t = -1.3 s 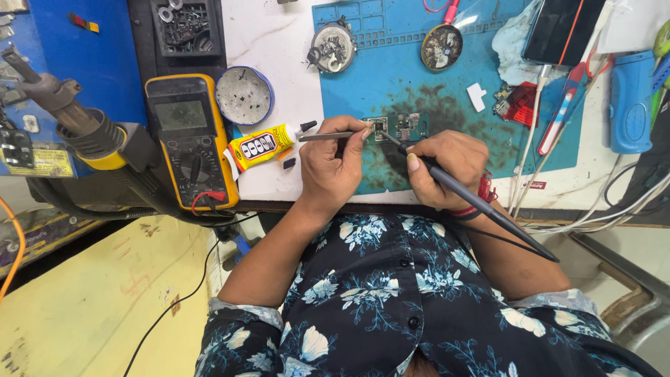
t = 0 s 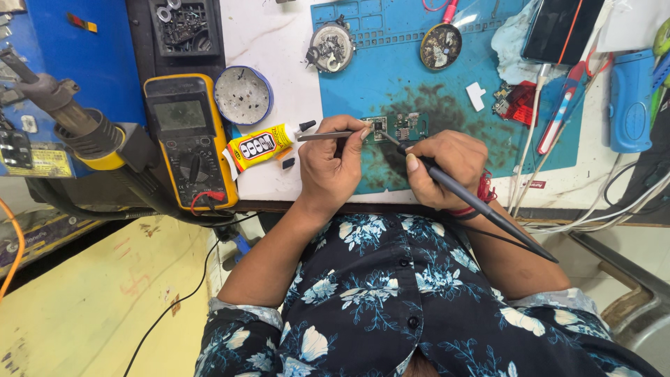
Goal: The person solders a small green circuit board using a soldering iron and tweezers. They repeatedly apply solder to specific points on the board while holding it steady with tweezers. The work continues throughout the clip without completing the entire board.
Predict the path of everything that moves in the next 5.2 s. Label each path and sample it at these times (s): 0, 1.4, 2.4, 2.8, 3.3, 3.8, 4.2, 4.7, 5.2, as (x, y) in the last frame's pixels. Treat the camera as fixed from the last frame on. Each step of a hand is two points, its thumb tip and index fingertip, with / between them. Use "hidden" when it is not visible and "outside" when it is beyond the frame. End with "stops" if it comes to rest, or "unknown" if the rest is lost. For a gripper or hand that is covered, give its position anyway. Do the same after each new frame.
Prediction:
grey soldering iron: (461, 192) (457, 193) (463, 178) (467, 186) (459, 185) stops
right hand: (410, 155)/(416, 153) (407, 158)/(413, 155) (414, 145)/(429, 132) (414, 153)/(419, 147) (406, 156)/(413, 150) stops

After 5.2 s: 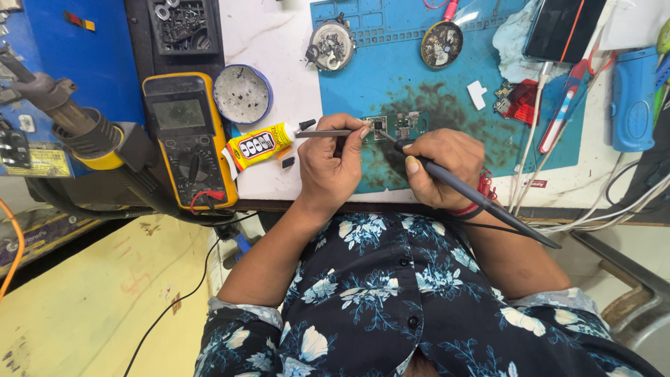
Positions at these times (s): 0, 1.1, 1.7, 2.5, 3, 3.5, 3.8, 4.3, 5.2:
grey soldering iron: (461, 186) (461, 187) (460, 188) (460, 187) (460, 188) (460, 188) (459, 187) (463, 183) (419, 141)
metal tweezers: (332, 133) (332, 133) (332, 133) (332, 134) (332, 133) (331, 133) (332, 133) (330, 128) (323, 104)
small green circuit board: (396, 127) (396, 127) (396, 127) (396, 127) (396, 127) (396, 127) (396, 127) (396, 127) (381, 91)
left hand: (364, 128)/(358, 123) (363, 128)/(357, 124) (363, 127)/(358, 122) (364, 129)/(358, 124) (363, 128)/(358, 123) (364, 128)/(359, 124) (363, 129)/(358, 124) (362, 124)/(356, 120) (357, 103)/(349, 99)
right hand: (408, 155)/(413, 150) (408, 157)/(413, 149) (408, 158)/(413, 150) (408, 157)/(413, 150) (408, 157)/(413, 150) (407, 158)/(414, 150) (408, 158)/(413, 150) (410, 154)/(416, 148) (404, 111)/(401, 93)

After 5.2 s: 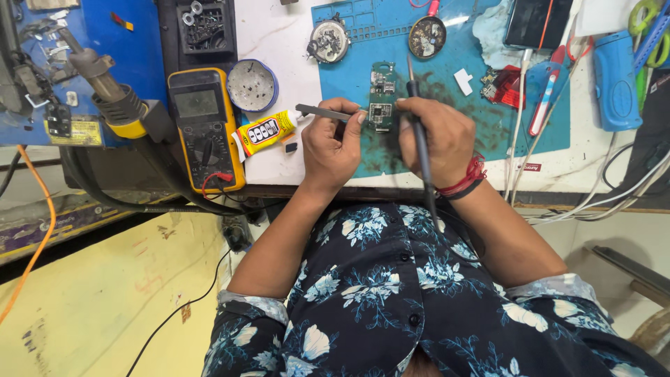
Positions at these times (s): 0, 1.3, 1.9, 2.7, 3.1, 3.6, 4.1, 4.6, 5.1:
grey soldering iron: (421, 145) (468, 179) (471, 184) (470, 185) (430, 164) (423, 167) (426, 172) (465, 184) (461, 183)
metal tweezers: (330, 114) (335, 136) (335, 140) (334, 141) (331, 140) (328, 136) (331, 138) (337, 139) (337, 141)
small green circuit board: (382, 97) (368, 118) stops
left hand: (362, 113)/(353, 109) (365, 130)/(361, 126) (366, 134)/(361, 130) (365, 135)/(360, 131) (360, 131)/(352, 129) (359, 128)/(352, 125) (359, 129)/(351, 126) (367, 132)/(362, 128) (368, 133)/(361, 129)
right hand: (405, 118)/(401, 100) (419, 149)/(425, 148) (422, 153)/(427, 154) (421, 154)/(427, 154) (401, 140)/(404, 123) (400, 141)/(402, 127) (402, 145)/(404, 134) (418, 156)/(420, 150) (414, 156)/(416, 152)

